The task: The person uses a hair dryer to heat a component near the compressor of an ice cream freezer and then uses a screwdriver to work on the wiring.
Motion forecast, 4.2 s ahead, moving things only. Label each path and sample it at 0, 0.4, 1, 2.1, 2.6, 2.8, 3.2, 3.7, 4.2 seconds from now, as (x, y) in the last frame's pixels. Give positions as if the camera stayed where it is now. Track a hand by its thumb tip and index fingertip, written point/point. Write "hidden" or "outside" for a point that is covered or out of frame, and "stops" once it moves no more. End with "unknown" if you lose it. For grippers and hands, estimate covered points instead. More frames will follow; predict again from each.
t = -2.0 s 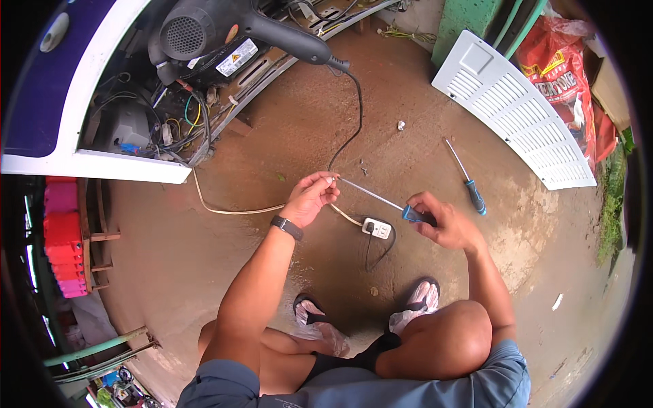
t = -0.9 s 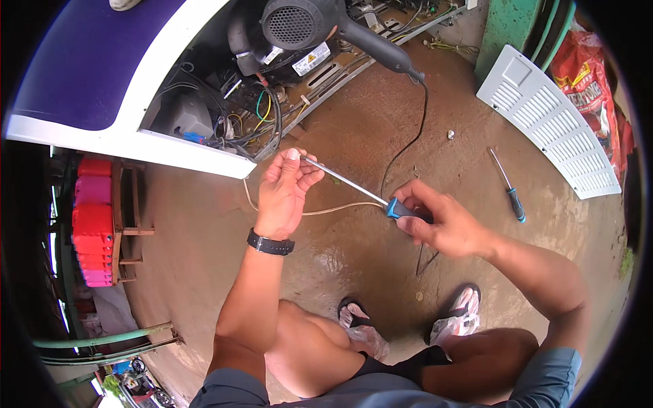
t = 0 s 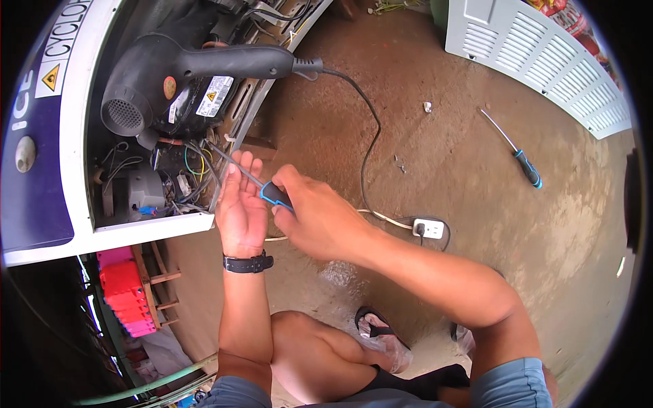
blue and black screwdriver: (261, 187) (256, 186) (251, 194) (260, 192) (268, 186) (257, 191) (260, 188) (258, 190) (244, 195)
left hand: (230, 168)/(238, 156) (227, 169)/(239, 157) (226, 174)/(237, 163) (244, 162)/(253, 150) (246, 159)/(256, 145) (235, 165)/(245, 153) (231, 164)/(243, 150) (232, 167)/(243, 153) (230, 171)/(239, 153)
right hand: (282, 210)/(286, 188) (273, 206)/(278, 185) (254, 202)/(263, 194) (283, 203)/(278, 194) (291, 198)/(288, 195) (273, 232)/(284, 201) (287, 194)/(281, 196) (271, 215)/(287, 200) (257, 233)/(270, 202)

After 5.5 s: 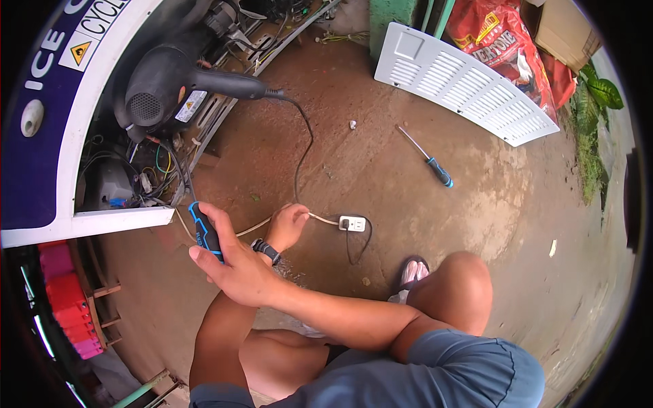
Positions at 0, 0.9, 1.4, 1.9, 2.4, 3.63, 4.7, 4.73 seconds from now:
blue and black screwdriver: (197, 212) (191, 237) (177, 238) (234, 238) (235, 238) (206, 204) (199, 204) (203, 201)
small metal screw: hidden hidden (254, 198) (199, 182) (186, 184) (174, 153) (145, 161) (149, 159)
left hand: (305, 215)/(304, 212) (326, 177)/(326, 172) (259, 200)/(255, 189) (196, 193)/(199, 179) (179, 192)/(182, 179) (169, 160)/(178, 150) (177, 157)/(185, 159) (177, 157)/(186, 157)
right hand: (195, 251)/(202, 211) (196, 286)/(183, 251) (202, 300)/(180, 249) (254, 277)/(245, 240) (259, 271)/(249, 237) (218, 230)/(219, 199) (217, 243)/(223, 213) (223, 234)/(226, 213)

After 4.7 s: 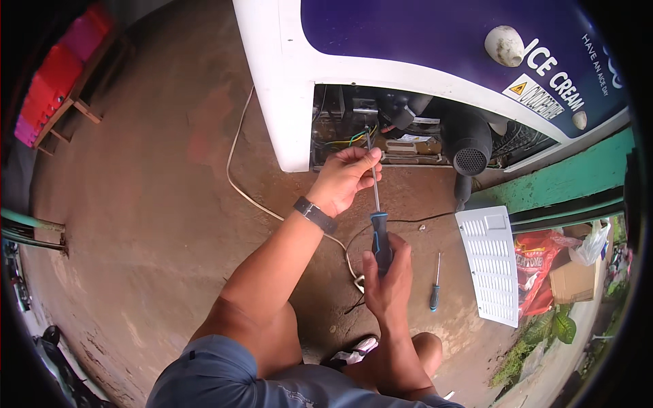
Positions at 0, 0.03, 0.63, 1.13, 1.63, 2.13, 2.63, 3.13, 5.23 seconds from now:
blue and black screwdriver: (379, 213) (379, 213) (385, 214) (382, 212) (374, 212) (373, 211) (369, 213) (364, 208) (359, 205)
left hand: (373, 151)/(371, 157) (373, 151)/(372, 157) (381, 152)/(382, 159) (376, 159)/(385, 159) (377, 158)/(375, 163) (373, 164)/(377, 164) (369, 159)/(366, 160) (362, 108)/(357, 90) unknown
right hand: (378, 257)/(385, 236) (384, 254)/(381, 236) (395, 252)/(381, 234) (406, 250)/(373, 236) (377, 254)/(375, 237) (394, 246)/(378, 231) (395, 245)/(380, 230) (374, 238)/(371, 231) (360, 212)/(346, 214)

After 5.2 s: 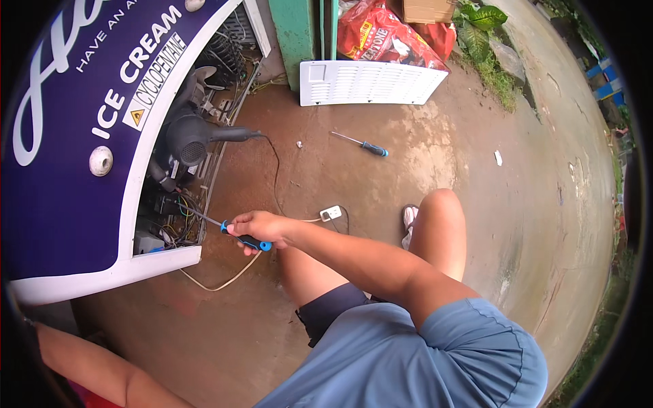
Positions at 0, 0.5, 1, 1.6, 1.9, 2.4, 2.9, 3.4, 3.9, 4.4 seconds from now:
blue and black screwdriver: (227, 227) (345, 187) hidden hidden hidden hidden hidden hidden (337, 145) (337, 145)
black hair dryer: (197, 137) (197, 137) (197, 137) (244, 106) (268, 80) (271, 71) (272, 73) (268, 74) (281, 78) (274, 76)
right hand: (230, 229)/(232, 238) (349, 189)/(349, 186) (262, 153)/(252, 119) (262, 137)/(253, 123) (266, 121)/(263, 117) (267, 109)/(262, 104) (268, 113)/(264, 110) (266, 114)/(261, 108) (276, 125)/(270, 114) (270, 121)/(263, 106)

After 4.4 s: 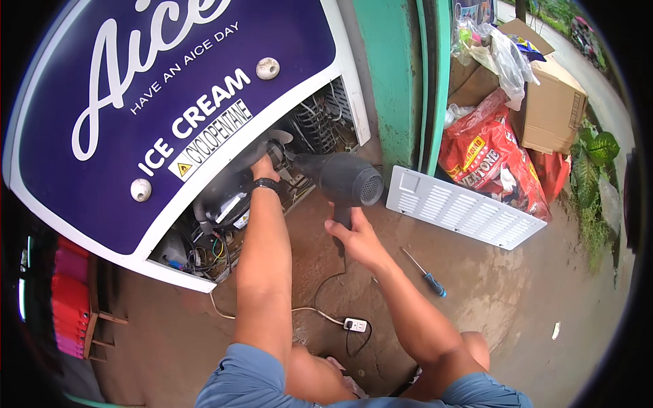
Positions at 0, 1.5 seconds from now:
black hair dryer: (345, 182) (327, 176)
right hand: (329, 224)/(334, 203) (306, 208)/(313, 193)

